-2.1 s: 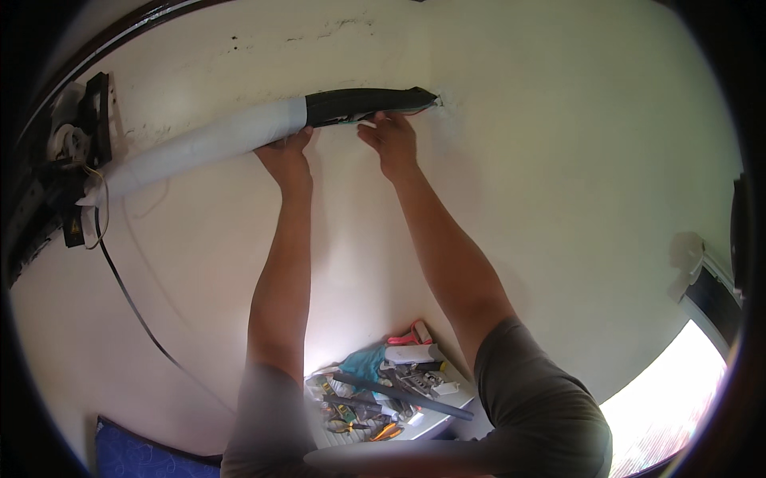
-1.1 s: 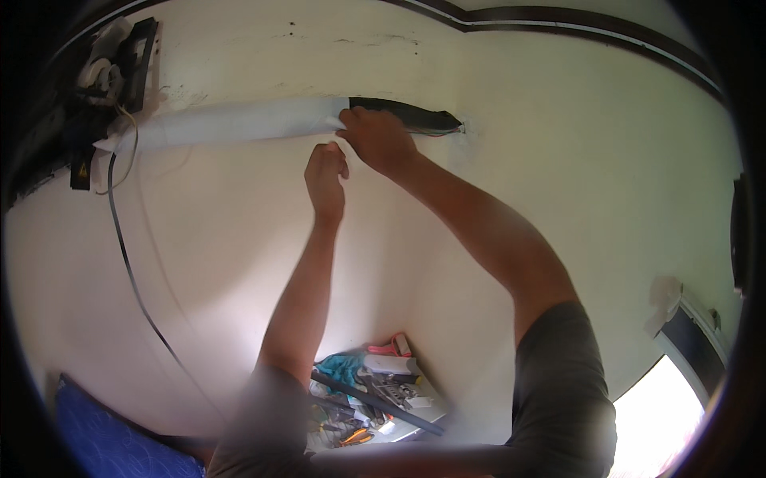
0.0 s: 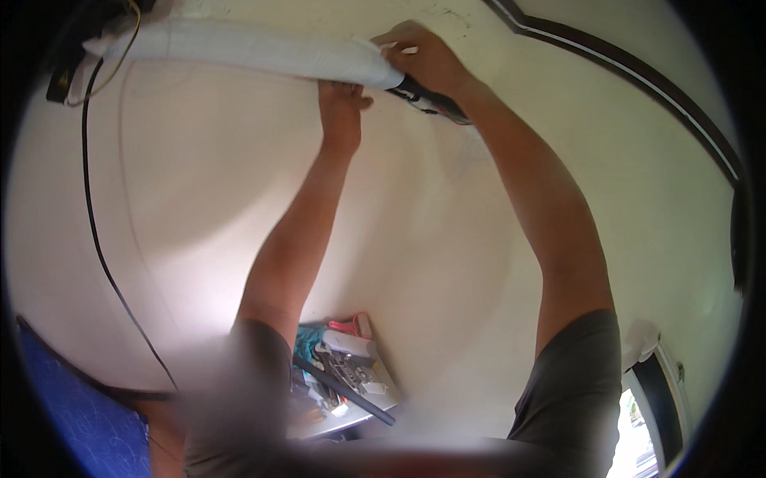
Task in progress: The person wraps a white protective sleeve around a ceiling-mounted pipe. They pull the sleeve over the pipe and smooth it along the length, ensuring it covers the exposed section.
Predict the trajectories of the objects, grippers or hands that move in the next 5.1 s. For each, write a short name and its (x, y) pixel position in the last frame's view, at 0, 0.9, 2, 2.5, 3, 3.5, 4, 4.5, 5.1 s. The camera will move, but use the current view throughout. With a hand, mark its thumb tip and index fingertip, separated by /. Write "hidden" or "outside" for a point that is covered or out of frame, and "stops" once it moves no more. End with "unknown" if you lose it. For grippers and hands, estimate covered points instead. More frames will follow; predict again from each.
white wrapping tape: (395, 49) (373, 100) (396, 44) (386, 55) (362, 88) (385, 98) (412, 111) hidden hidden
left hand: (372, 89)/(350, 58) (373, 91)/(373, 94) (435, 83)/(415, 66) (378, 87)/(372, 55) (375, 85)/(372, 72) (390, 92)/(383, 115) (423, 119)/(402, 98) (435, 89)/(415, 75) (428, 80)/(411, 69)
right hand: (389, 52)/(378, 39) (392, 107)/(397, 86) (406, 54)/(399, 43) (392, 62)/(401, 67) (435, 64)/(426, 82) (413, 118)/(413, 100) (411, 108)/(410, 85) (404, 109)/(389, 91) (403, 112)/(391, 106)

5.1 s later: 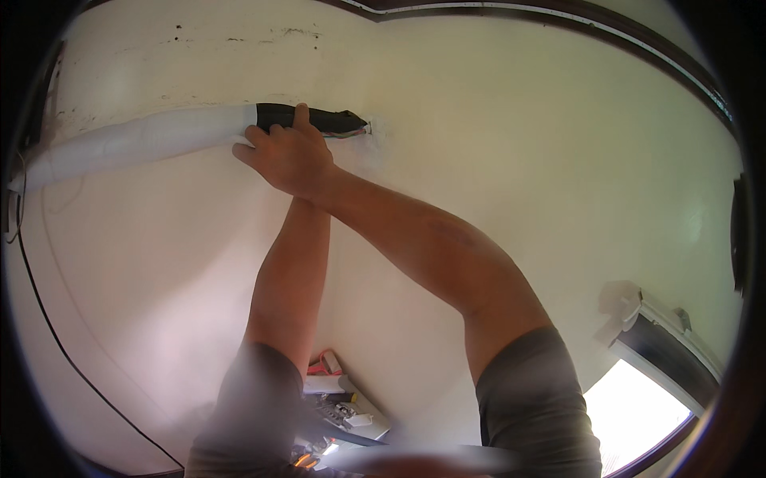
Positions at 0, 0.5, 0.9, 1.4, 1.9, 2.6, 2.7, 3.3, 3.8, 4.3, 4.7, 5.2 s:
white wrapping tape: hidden hidden (253, 99) (265, 100) (244, 138) (259, 139) (257, 140) (261, 146) (283, 132) (284, 133) (267, 159) (272, 93)
left hand: (295, 106)/(277, 101) (296, 107)/(283, 103) (303, 125)/(294, 112) (243, 145)/(233, 122) (257, 132)/(240, 120) (265, 131)/(258, 125) (263, 128)/(255, 120) (268, 130)/(273, 150) (304, 165)/(276, 145) (306, 124)/(305, 119) (328, 123)/(316, 111) (326, 113)/(298, 116)
right hand: (261, 153)/(251, 151) (280, 149)/(262, 149) (263, 106)/(251, 99) (271, 97)/(267, 101) (268, 92)/(285, 109) (317, 135)/(306, 103) (321, 137)/(313, 104) (306, 143)/(304, 117) (294, 140)/(290, 129) (296, 137)/(292, 130) (293, 180)/(290, 172) (279, 99)/(280, 93)

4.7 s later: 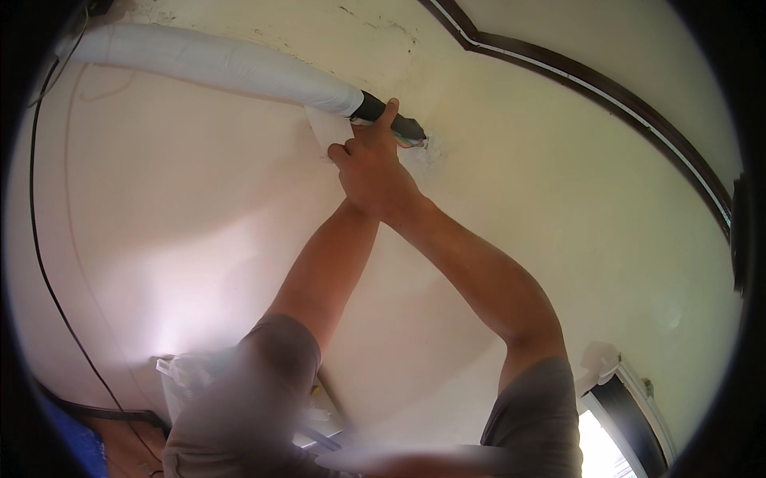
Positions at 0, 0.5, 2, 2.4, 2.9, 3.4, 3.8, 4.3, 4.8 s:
white wrapping tape: (334, 136) (360, 76) (358, 83) (330, 116) (327, 118) (359, 126) (347, 137) (369, 89) (378, 93)
left hand: (392, 125)/(385, 109) (397, 115)/(367, 107) (338, 115)/(334, 93) (340, 113)/(326, 92) (337, 117)/(332, 115) (346, 140)/(351, 137) (400, 125)/(394, 118) (395, 114)/(382, 110) (361, 124)/(366, 96)
right hand: (352, 166)/(352, 157) (365, 85)/(367, 79) (358, 79)/(360, 90) (362, 77)/(363, 90) (357, 146)/(362, 131) (363, 142)/(364, 128) (365, 161)/(353, 157) (377, 90)/(376, 81) (373, 92)/(369, 89)

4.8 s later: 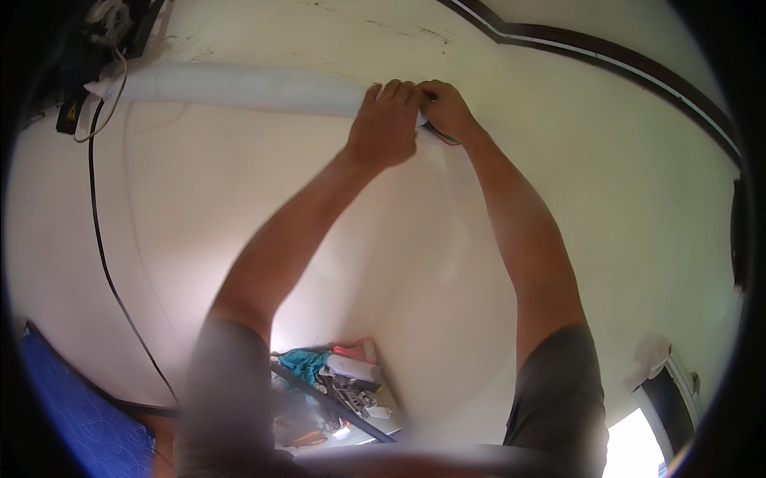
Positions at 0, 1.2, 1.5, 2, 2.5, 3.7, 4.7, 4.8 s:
white wrapping tape: (421, 98) (386, 128) (381, 130) (410, 131) (415, 139) (425, 103) (390, 128) (390, 128)
left hand: (409, 129)/(410, 103) (391, 128)/(382, 103) (391, 130)/(392, 129) (397, 152)/(405, 150) (456, 134)/(448, 119) (403, 124)/(407, 106) (398, 132)/(396, 117) (399, 133)/(398, 120)
right hand: (417, 98)/(413, 95) (401, 94)/(402, 110) (433, 87)/(433, 87) (414, 143)/(418, 132) (431, 157)/(425, 148) (429, 100)/(423, 97) (409, 98)/(412, 111) (413, 97)/(417, 107)

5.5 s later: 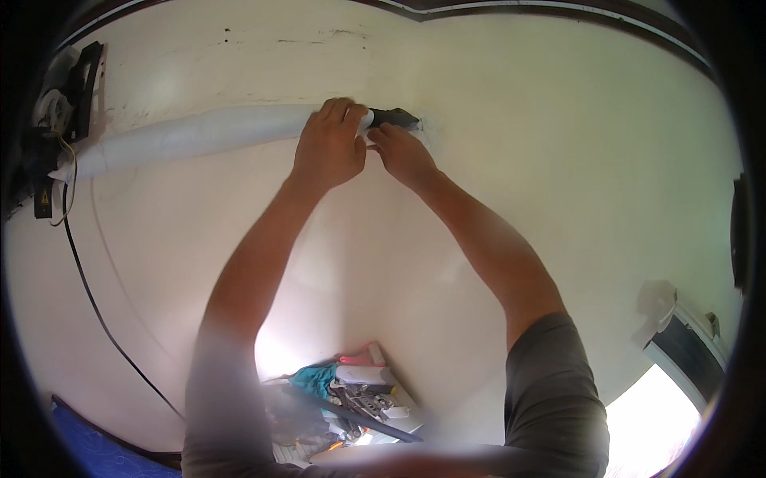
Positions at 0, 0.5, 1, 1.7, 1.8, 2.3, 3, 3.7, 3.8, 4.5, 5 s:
white wrapping tape: (367, 136) (367, 99) (367, 107) (361, 124) (360, 126) (356, 138) (372, 133) (385, 119) (383, 113) (387, 102) (386, 82)
left hand: (355, 140)/(356, 114) (362, 104)/(351, 94) (355, 103)/(343, 96) (345, 156)/(337, 133) (357, 148)/(344, 124) (367, 134)/(354, 121) (373, 141)/(363, 143) (380, 123)/(382, 103) (377, 113)/(374, 104) (376, 137)/(376, 119) (365, 128)/(369, 117)
right hand: (375, 149)/(372, 139) (374, 103)/(369, 98) (371, 111)/(367, 107) (357, 105)/(359, 104) (360, 105)/(359, 107) (360, 104)/(366, 111) (380, 145)/(380, 133) (400, 123)/(390, 119) (395, 120)/(388, 114) (387, 104)/(384, 99) (376, 78)/(383, 80)

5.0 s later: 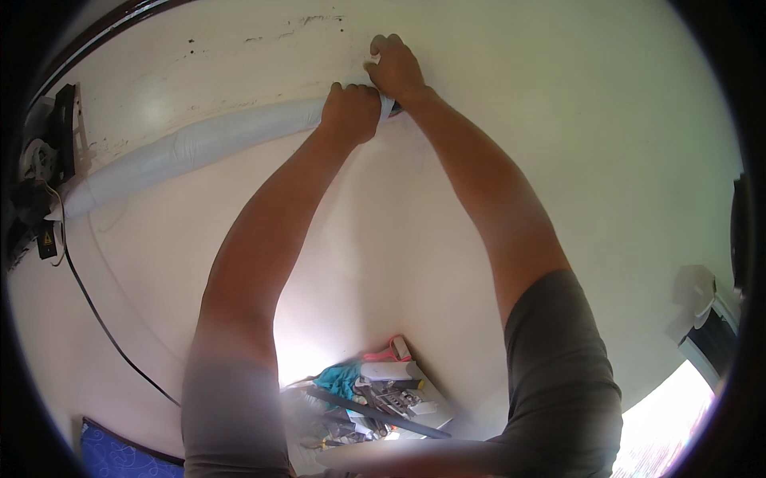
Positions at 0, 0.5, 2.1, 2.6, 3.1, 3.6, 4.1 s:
white wrapping tape: (375, 63) (372, 107) hidden hidden hidden hidden hidden
white wrapping tape: hidden hidden (358, 422) (358, 422) (358, 422) (366, 420) (389, 428)
left hand: (359, 116)/(362, 104) (356, 126)/(346, 105) (382, 286)/(385, 253) outside outside outside (382, 430)/(377, 425)
right hand: (364, 61)/(372, 62) (346, 79)/(358, 97) outside (467, 473)/(466, 475) (360, 425)/(364, 419) (378, 429)/(391, 425) (390, 433)/(378, 424)

